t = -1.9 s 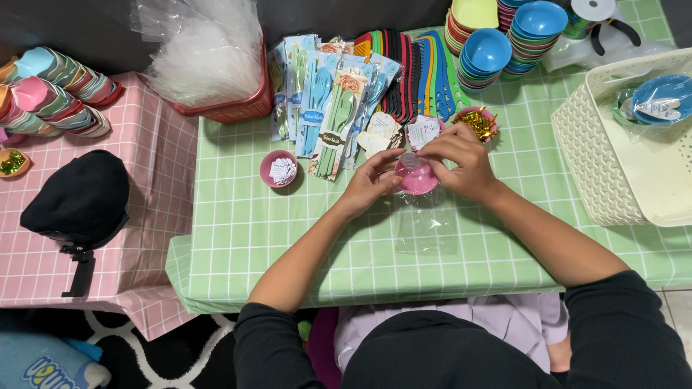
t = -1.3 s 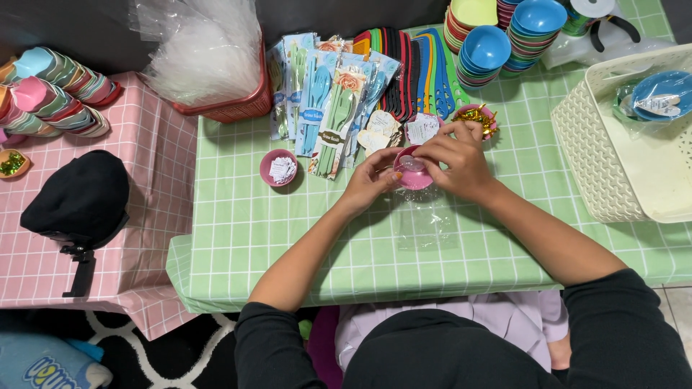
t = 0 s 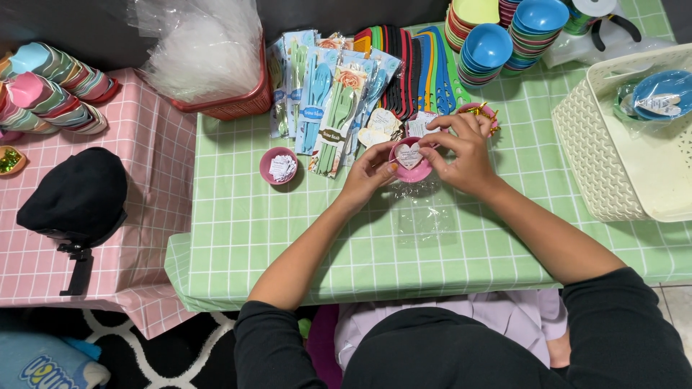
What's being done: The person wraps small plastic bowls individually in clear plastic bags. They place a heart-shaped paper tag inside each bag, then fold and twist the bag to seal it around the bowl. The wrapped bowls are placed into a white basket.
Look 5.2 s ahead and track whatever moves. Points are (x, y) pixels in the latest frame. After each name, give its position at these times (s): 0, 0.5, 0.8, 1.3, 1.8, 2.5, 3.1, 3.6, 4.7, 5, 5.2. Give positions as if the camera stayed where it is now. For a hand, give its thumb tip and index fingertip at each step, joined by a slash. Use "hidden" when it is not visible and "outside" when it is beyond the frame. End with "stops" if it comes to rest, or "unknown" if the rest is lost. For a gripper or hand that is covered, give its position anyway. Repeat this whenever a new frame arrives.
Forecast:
pink bowl in clear bag with heart tag: (411, 162) (408, 160) (410, 163) (407, 163) (405, 178) (404, 181) (402, 184) (400, 189) (415, 183) (412, 184) (411, 189)
left hand: (398, 165)/(396, 142) (392, 161)/(393, 142) (394, 161)/(394, 143) (391, 158)/(392, 141) (395, 162)/(396, 157) (389, 156)/(388, 155) (388, 157)/(387, 157) (388, 157)/(386, 156) (397, 161)/(398, 145) stops
right hand: (417, 147)/(423, 144) (417, 153)/(422, 157) (419, 152)/(423, 156) (418, 149)/(410, 136) (414, 157)/(405, 153) (422, 149)/(422, 155) (414, 159)/(415, 163) (407, 167)/(415, 166) (428, 143)/(431, 147) (416, 160)/(424, 155) (416, 158)/(421, 158)

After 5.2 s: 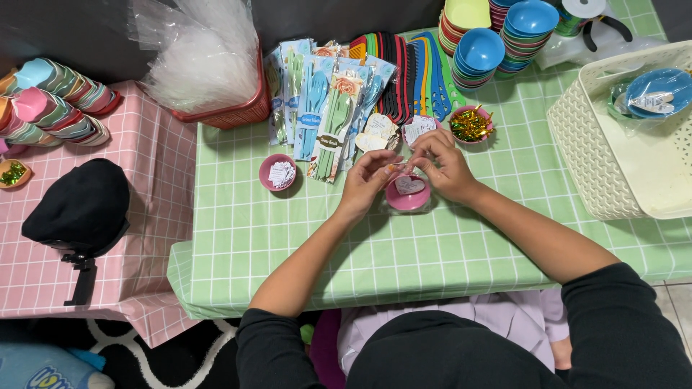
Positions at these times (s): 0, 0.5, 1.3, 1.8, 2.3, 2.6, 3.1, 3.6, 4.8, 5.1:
pink bowl in clear bag with heart tag: (408, 191) (400, 197) (406, 194) (396, 178) (397, 189) (394, 178) (397, 179) (397, 178) (407, 173) (404, 176)
left hand: (392, 167)/(391, 153) (387, 164)/(384, 164) (386, 164)/(383, 164) (365, 152)/(361, 153) (352, 148)/(353, 149) (388, 162)/(392, 149) (387, 161)/(391, 155) (390, 159)/(391, 152) (407, 146)/(403, 144) (406, 148)/(403, 147)
right hand: (412, 161)/(417, 160) (408, 166)/(410, 166) (436, 132)/(443, 122) (405, 171)/(408, 132) (404, 178)/(403, 141) (406, 171)/(407, 138) (404, 160)/(395, 155) (408, 152)/(400, 162) (416, 141)/(405, 150) (413, 148)/(407, 159)

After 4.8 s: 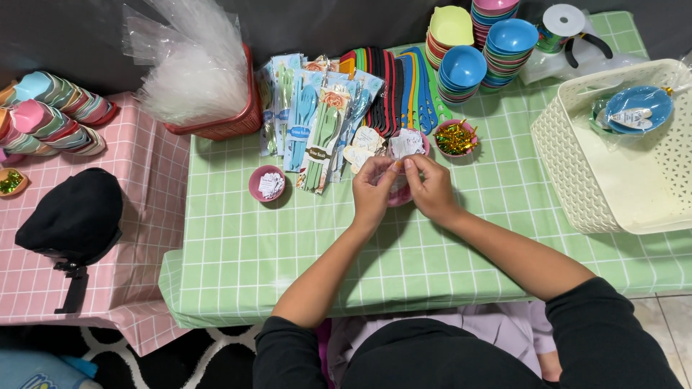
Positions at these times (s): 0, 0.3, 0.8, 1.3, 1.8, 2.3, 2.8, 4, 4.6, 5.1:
pink bowl in clear bag with heart tag: (399, 190) (396, 193) (392, 196) (390, 208) (398, 198) (398, 194) (403, 201) (409, 198) (411, 195) (406, 193)
left hand: (399, 164)/(395, 161) (397, 166)/(395, 165) (387, 164)/(389, 155) (385, 161)/(382, 157) (397, 166)/(394, 160) (395, 168)/(394, 163) (398, 169)/(397, 167) (400, 171)/(397, 169) (398, 172)/(398, 170) (381, 159)/(381, 153)
right hand: (407, 160)/(397, 167) (404, 166)/(399, 177) (396, 170)/(399, 183) (388, 183)/(388, 186) (402, 169)/(398, 173) (403, 168)/(398, 168) (405, 167)/(402, 171) (406, 167)/(405, 175) (401, 179)/(405, 180) (405, 175)/(403, 184)

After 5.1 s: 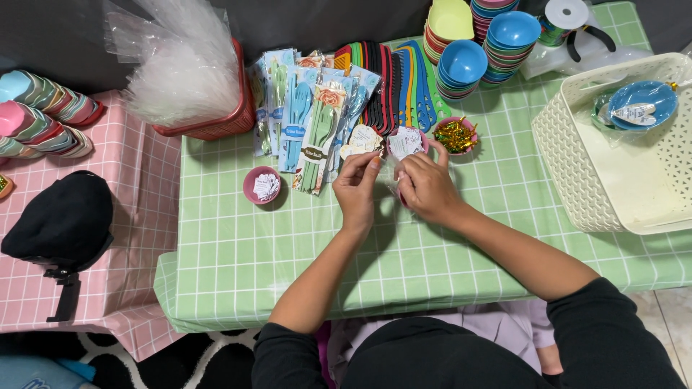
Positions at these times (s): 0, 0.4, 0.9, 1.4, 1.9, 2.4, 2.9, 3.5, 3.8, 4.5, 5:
pink bowl in clear bag with heart tag: (404, 191) (411, 191) (408, 185) (405, 183) (404, 181) (415, 180) (411, 217) (409, 231) (410, 225) (408, 214) (409, 241)
left hand: (378, 158)/(378, 151) (396, 168)/(392, 166) (394, 167)/(391, 165) (399, 168)/(395, 163) (396, 167)/(390, 157) (409, 173)/(400, 143) (409, 193)/(414, 193) (401, 219)/(403, 210) (404, 208)/(408, 204) (398, 195)/(406, 193) (411, 224)/(419, 226)
right hand: (403, 173)/(401, 182) (406, 164)/(409, 176) (401, 174)/(409, 178) (394, 179)/(404, 178) (400, 175)/(397, 175) (415, 158)/(399, 166) (396, 185)/(379, 183) (388, 203)/(397, 196) (398, 190)/(396, 184) (464, 112)/(465, 117) (450, 143)/(449, 134)

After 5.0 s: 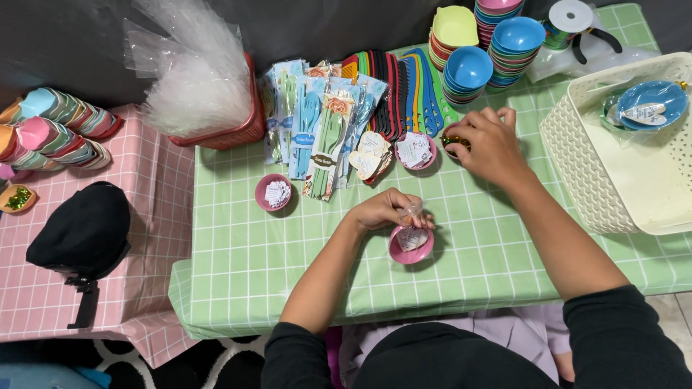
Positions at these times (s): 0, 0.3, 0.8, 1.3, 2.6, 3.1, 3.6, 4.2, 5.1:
pink bowl in clear bag with heart tag: (411, 242) (414, 244) (432, 235) (456, 228) (450, 230) stops
left hand: (413, 225)/(421, 227) (419, 230)/(427, 231) (434, 218)/(443, 218) (456, 211)/(468, 209) (452, 213)/(465, 209) (455, 215)/(465, 215) stops
right hand: (451, 146)/(450, 136) (476, 134)/(475, 126) (489, 135)/(488, 131) (524, 123)/(527, 119) (548, 117)/(537, 109) (551, 119)/(539, 111) (545, 122)/(533, 115) (541, 125)/(531, 116) (523, 125)/(511, 119)

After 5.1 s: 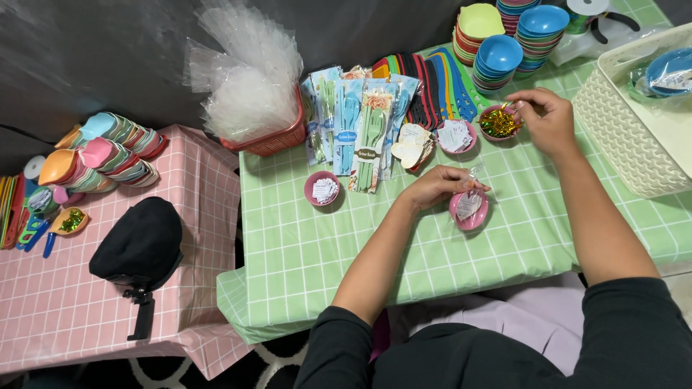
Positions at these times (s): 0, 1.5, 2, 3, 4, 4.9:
pink bowl in clear bag with heart tag: (468, 209) (447, 199) (447, 198) (441, 190) (442, 190) (431, 188)
gold twist tie: (510, 106) (451, 158) (453, 148) (443, 163) (437, 169) (433, 169)
left hand: (472, 189)/(480, 188) (447, 178)/(453, 176) (447, 177)/(453, 174) (436, 166)/(439, 159) (437, 169)/(435, 158) (430, 158)/(430, 154)
right hand: (520, 103)/(509, 98) (451, 151)/(450, 145) (456, 141)/(454, 139) (445, 159)/(447, 156) (440, 167)/(438, 164) (433, 170)/(434, 163)

